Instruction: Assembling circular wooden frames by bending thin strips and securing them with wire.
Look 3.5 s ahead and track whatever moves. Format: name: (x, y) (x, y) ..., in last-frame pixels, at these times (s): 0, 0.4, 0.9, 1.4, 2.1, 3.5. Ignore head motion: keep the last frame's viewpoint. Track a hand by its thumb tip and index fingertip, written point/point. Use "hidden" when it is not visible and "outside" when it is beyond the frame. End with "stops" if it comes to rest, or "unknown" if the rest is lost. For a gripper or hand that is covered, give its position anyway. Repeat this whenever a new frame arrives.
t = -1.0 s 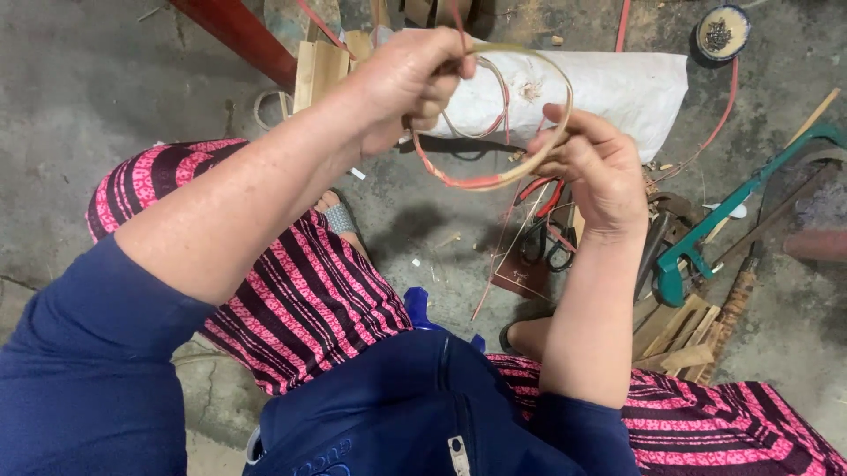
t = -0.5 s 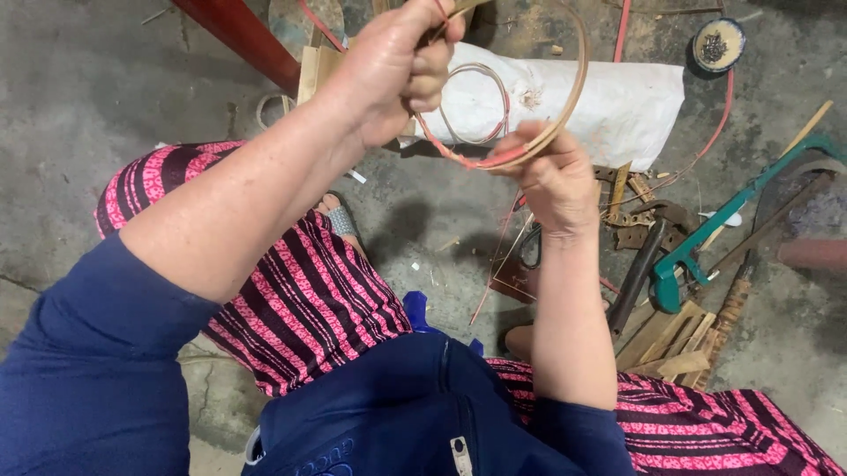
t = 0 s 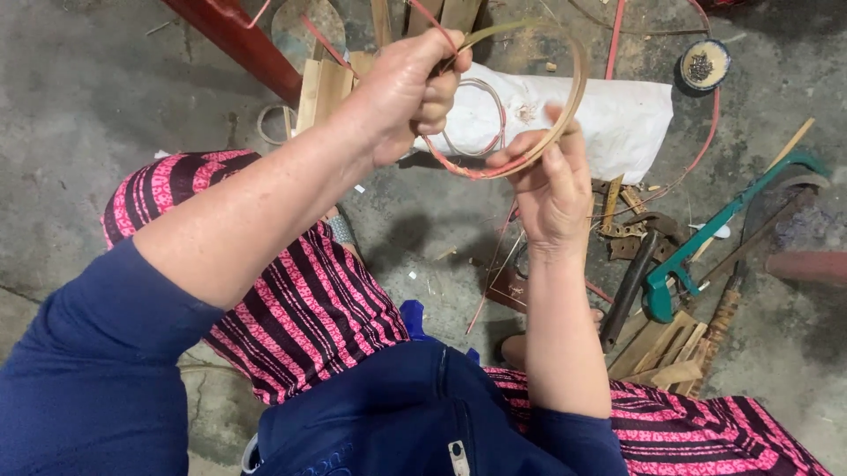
large bamboo hoop with red wrapping: (503, 100) (504, 140) (473, 180) (468, 172) (471, 172) (485, 189)
thin red binding strip: (431, 20) (203, 26) (439, 352) (547, 303) (569, 285) hidden
left hand: (461, 40)/(460, 68) (484, 84)/(480, 113) (484, 134)/(487, 163) (489, 123)/(488, 155) (482, 133)/(480, 150) (470, 174)/(511, 141)
right hand: (549, 147)/(549, 115) (578, 134)/(557, 120) (530, 170)/(511, 166) (521, 165)/(515, 165) (529, 163)/(521, 167) (495, 192)/(494, 196)

